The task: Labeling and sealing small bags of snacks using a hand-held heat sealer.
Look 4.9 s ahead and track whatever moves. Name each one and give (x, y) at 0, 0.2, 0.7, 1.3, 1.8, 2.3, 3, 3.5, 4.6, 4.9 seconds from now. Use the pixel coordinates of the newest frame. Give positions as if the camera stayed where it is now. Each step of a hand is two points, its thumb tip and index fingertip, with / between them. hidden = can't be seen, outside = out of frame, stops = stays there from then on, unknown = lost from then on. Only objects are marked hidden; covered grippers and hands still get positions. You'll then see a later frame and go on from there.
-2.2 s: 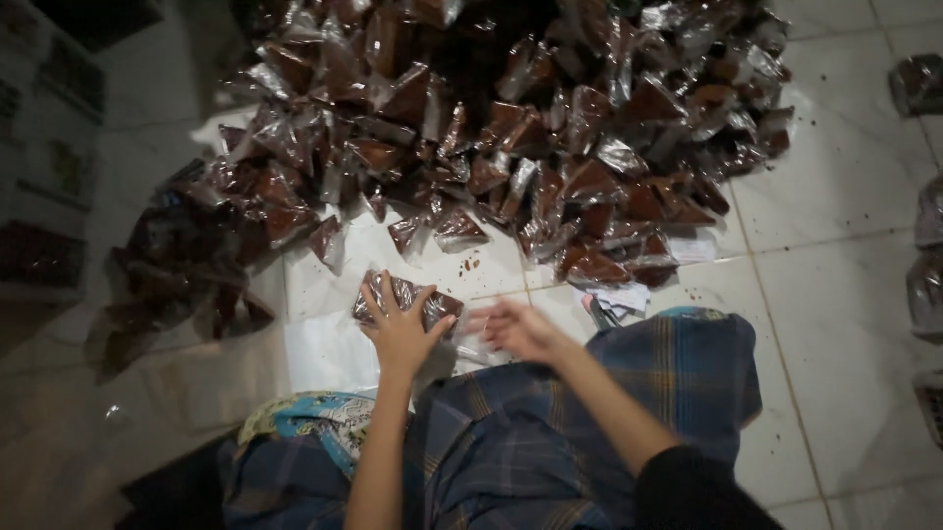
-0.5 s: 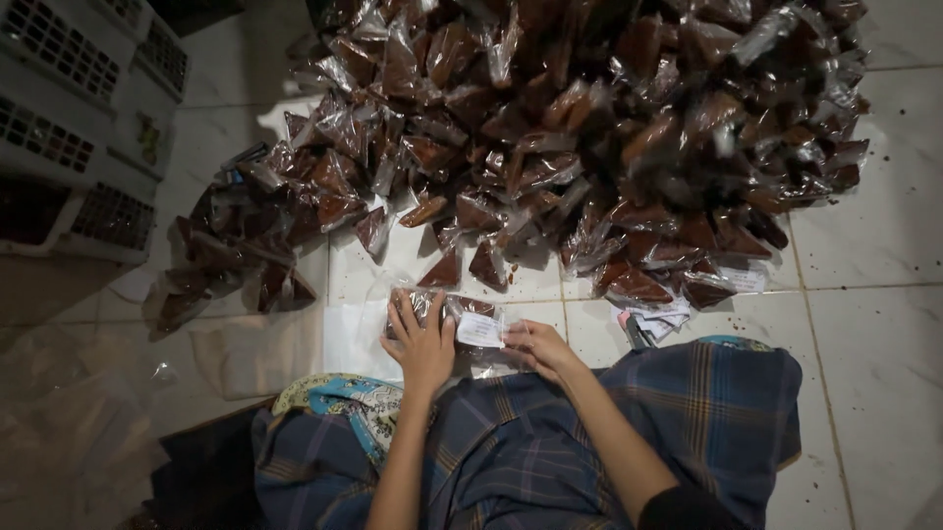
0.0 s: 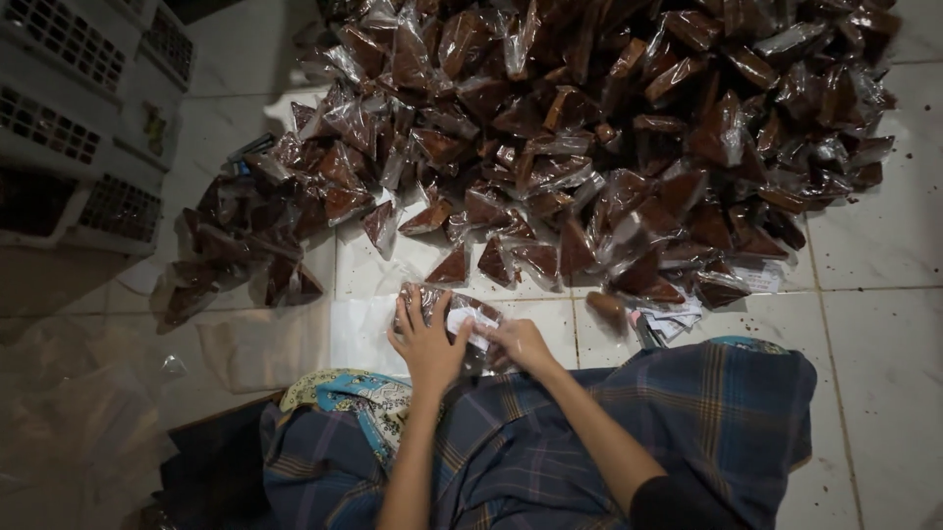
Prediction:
clear plastic bag of brown snacks: (449, 324) (448, 324) (440, 313) (440, 313) (446, 313) (441, 308) (453, 317) (507, 347) (568, 402) (563, 419)
white paper label: (470, 324) (467, 335) (473, 349) (462, 337) (453, 327) (454, 314) (471, 323) hidden hidden hidden
wrapped brown triangular snack: (449, 266) (449, 266) (448, 259) (520, 325) (534, 283) (508, 359) hidden hidden hidden hidden
wrapped brown triangular snack: (495, 262) (495, 262) (503, 289) (609, 286) hidden hidden hidden hidden hidden hidden
left hand: (471, 319)/(449, 294) (475, 329)/(448, 297) (463, 279)/(455, 248) (515, 343)/(530, 329) (514, 360)/(509, 335) (492, 359)/(489, 353) (541, 371)/(537, 366) (550, 383)/(555, 317) (561, 405)/(553, 386) (566, 427)/(554, 409)
right hand: (477, 329)/(491, 347) (509, 337)/(494, 371) (484, 308)/(501, 295) (597, 269)/(590, 267) (519, 305)/(533, 259) (529, 370)/(505, 335) (513, 352)/(512, 338) (568, 345)/(563, 336) (608, 372)/(600, 392) (563, 436)/(568, 396)

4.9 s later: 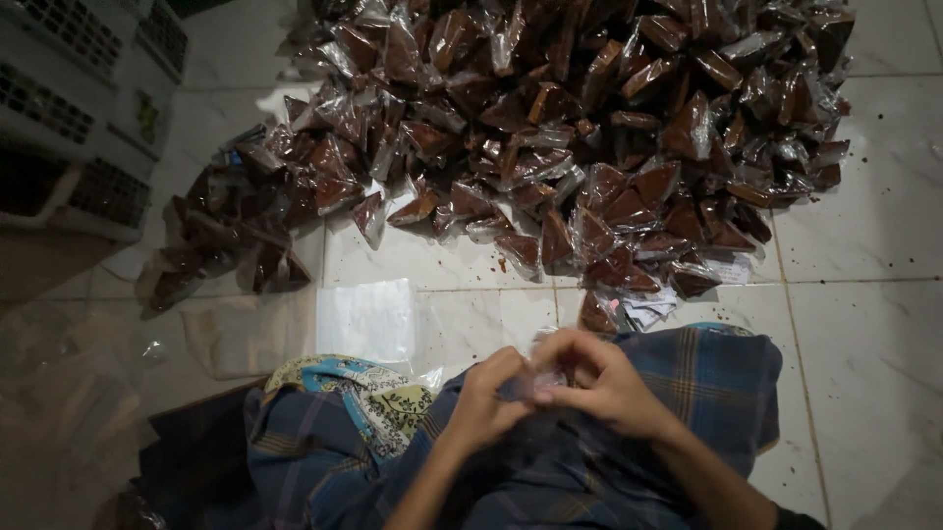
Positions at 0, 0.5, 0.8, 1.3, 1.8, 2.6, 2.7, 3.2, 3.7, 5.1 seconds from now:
clear plastic bag of brown snacks: (536, 384) (519, 376) (514, 373) (527, 376) (537, 368) (530, 357) (443, 378) hidden hidden hidden
small pink and grey hand sealer: (617, 315) (617, 315) (617, 315) (612, 302) (606, 288) (635, 277) (624, 270) (640, 321) stops
wrapped brown triangular snack: (594, 314) (594, 314) (594, 314) (594, 314) (594, 314) (594, 314) (594, 314) (577, 317) (539, 294) (539, 311)
left hand: (541, 403)/(530, 385) (532, 377)/(516, 364) (517, 356)/(505, 350) (541, 367)/(528, 373) (528, 357)/(528, 344) (516, 375)/(516, 326) (400, 355)/(420, 348) (423, 395)/(401, 379) (488, 321)/(471, 323) (483, 340)/(467, 333)
right hand: (537, 407)/(543, 369) (533, 386)/(527, 377) (528, 359)/(533, 384) (601, 309)/(619, 303) (598, 275)/(590, 270) (630, 267)/(601, 272) (612, 269)/(614, 269) (556, 322)/(573, 310) (586, 280)/(600, 282) (520, 330)/(535, 298)

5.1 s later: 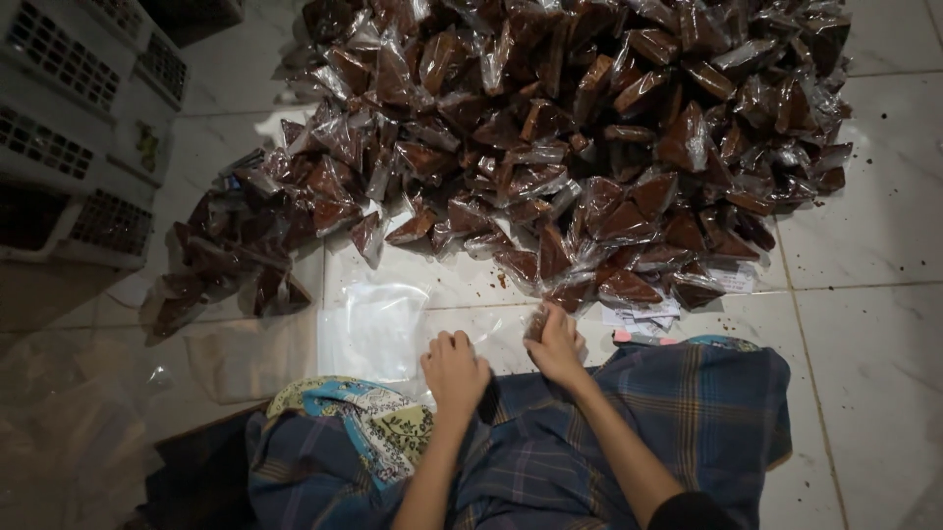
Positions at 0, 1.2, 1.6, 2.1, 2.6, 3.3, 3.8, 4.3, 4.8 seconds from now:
clear plastic bag of brown snacks: (464, 336) (480, 338) (469, 343) (463, 340) (459, 344) (444, 320) (458, 332) (449, 337) (449, 337)
wrapped brown triangular snack: (539, 324) hidden (520, 312) (499, 344) (475, 344) (437, 312) hidden hidden hidden
wrapped brown triangular snack: hidden hidden (481, 244) (481, 244) (481, 244) (481, 244) (481, 244) (474, 251) (496, 299)
wrapped brown triangular snack: (553, 255) (553, 255) (553, 255) (553, 255) (553, 255) (553, 255) (553, 255) (525, 284) (521, 293)
left hand: (484, 355)/(467, 349) (514, 279)/(509, 271) (513, 354)/(469, 312) (513, 376)/(488, 320) (483, 364)/(462, 327) (464, 343)/(464, 330) (483, 337)/(467, 315) (481, 264)/(491, 260) (497, 339)/(499, 324)
right hand: (521, 343)/(535, 310) (561, 310)/(563, 284) (515, 329)/(523, 300) (492, 361)/(500, 326) (491, 355)/(476, 332) (495, 349)/(492, 345) (495, 348)/(490, 345) (510, 302)/(519, 266) (515, 284)/(501, 274)

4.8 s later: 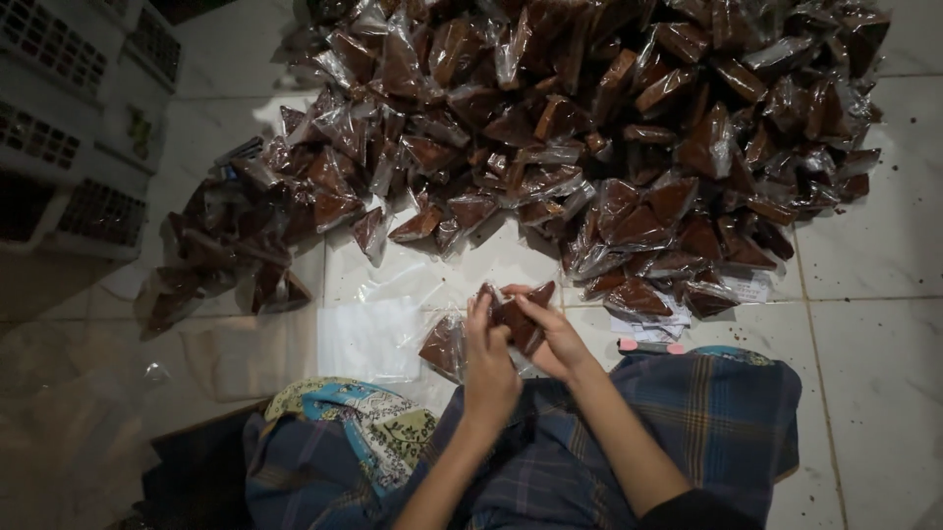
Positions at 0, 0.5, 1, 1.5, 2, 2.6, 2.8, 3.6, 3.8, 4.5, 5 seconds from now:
clear plastic bag of brown snacks: (454, 350) (458, 355) (460, 346) (460, 352) (461, 337) (444, 340) (437, 332) (439, 343) (439, 343) (438, 342) (429, 324)
wrapped brown triangular snack: (505, 318) (530, 323) (511, 368) hidden hidden hidden hidden hidden hidden hidden hidden
wrapped brown triangular snack: (530, 309) (534, 321) (520, 365) (537, 361) (516, 358) hidden hidden hidden hidden hidden hidden
wrapped brown triangular snack: (417, 225) (417, 225) (417, 225) (417, 225) (417, 225) (417, 225) (417, 225) (439, 282) (498, 313) (490, 355) hidden
wrapped brown triangular snack: hidden hidden hidden hidden hidden hidden hidden (548, 329) (506, 305) (499, 354) hidden
left hand: (505, 355)/(508, 340) (501, 381)/(496, 340) (483, 382)/(481, 372) (490, 369)/(488, 364) (488, 371)/(486, 365) (498, 373)/(493, 359) (473, 340)/(462, 326) (450, 300)/(429, 285) (513, 351)/(503, 337) (498, 384)/(492, 345) (460, 365)/(459, 351)
right hand: (525, 299)/(510, 288) (513, 336)/(541, 287) (508, 358)/(499, 360) (533, 353)/(550, 329) (512, 357)/(499, 347) (499, 366)/(489, 352) (571, 257)/(584, 241) (539, 335)/(542, 316) (496, 317)/(504, 294) (502, 357)/(503, 336) (505, 361)/(499, 362)

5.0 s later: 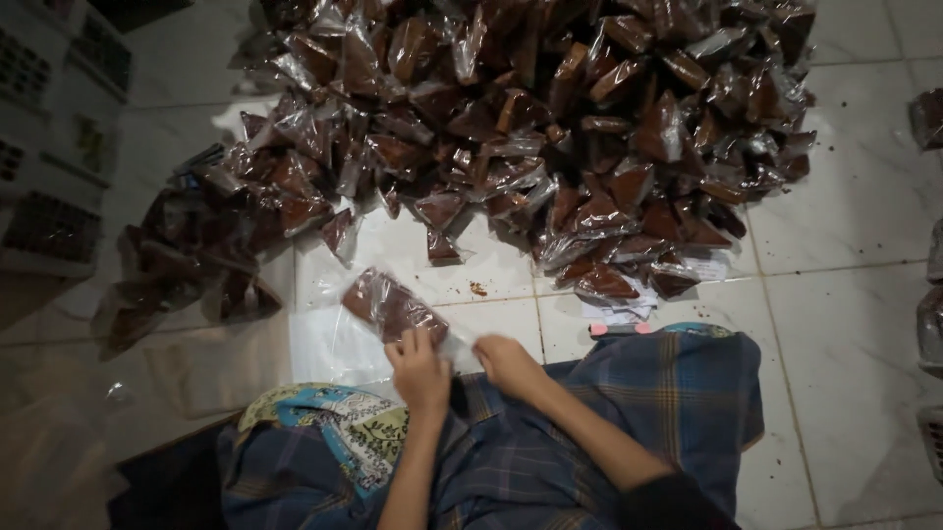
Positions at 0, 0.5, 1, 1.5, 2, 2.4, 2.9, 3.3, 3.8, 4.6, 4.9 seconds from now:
clear plastic bag of brown snacks: (401, 314) (426, 313) (426, 316) (424, 317) (419, 316) (436, 319) (447, 325) (431, 314) (433, 315) (425, 312) (418, 307)
white paper label: hidden hidden hidden (646, 283) (556, 366) (497, 342) (532, 363) (532, 360) (491, 340) (448, 325) (430, 313)
white paper label: hidden hidden hidden hidden (549, 306) (549, 306) (549, 306) (549, 306) (549, 306) (622, 278) (636, 286)
left hand: (436, 355)/(434, 341) (476, 365)/(472, 330) (470, 358)/(473, 321) (469, 356)/(468, 319) (477, 356)/(472, 340) (511, 358)/(504, 365) (517, 370)/(512, 364) (496, 360)/(492, 356) (515, 366)/(509, 367) (462, 328)/(440, 294) (542, 285)/(531, 257)
right hand: (480, 348)/(474, 349) (643, 291)/(652, 284) (664, 290)/(672, 280) (667, 278)/(672, 272) (579, 338)/(571, 333) (510, 345)/(513, 342) (553, 354)/(552, 348) (548, 359)/(545, 353) (520, 355)/(521, 342) (600, 297)/(624, 267) (605, 235)/(590, 207)

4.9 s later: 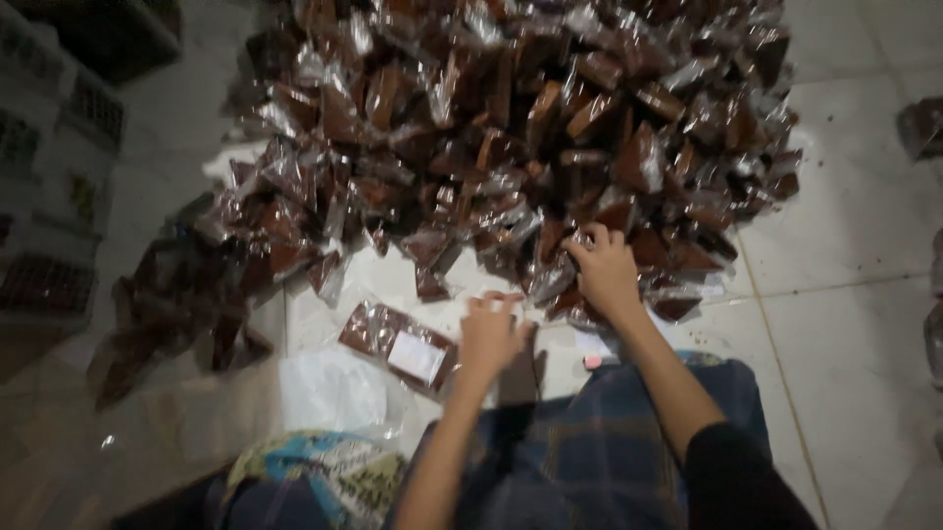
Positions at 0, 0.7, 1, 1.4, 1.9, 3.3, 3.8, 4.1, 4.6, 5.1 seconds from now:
small pink and grey hand sealer: (607, 361) (607, 361) (607, 361) (607, 361) (607, 361) (574, 338) (578, 344) (580, 348) (585, 355) (585, 355)
white paper label: (619, 322) (653, 336) stops
wrapped brown triangular snack: (516, 336) (540, 379) (497, 388) (498, 438) (491, 443) (502, 423) (498, 415) (464, 403) (486, 377) (505, 413)
wrapped brown triangular snack: hidden hidden hidden hidden (592, 317) (592, 317) (571, 320) (538, 352) (508, 360) (514, 417)
left hand: (525, 322)/(514, 294) (535, 351)/(548, 341) (498, 390)/(491, 377) (502, 420)/(498, 417) (490, 427)/(480, 407) (474, 398)/(485, 387) (496, 422)/(485, 376) (448, 396)/(447, 376) (491, 388)/(482, 351) (463, 405)/(460, 398)
right hand: (585, 271)/(569, 243) (543, 363)/(528, 351) (497, 386)/(503, 361) (503, 395)/(506, 357) (502, 423)/(498, 420) (564, 322)/(583, 338) (559, 327)/(569, 312) (535, 348)/(528, 333) (490, 363)/(494, 333) (501, 398)/(483, 382)

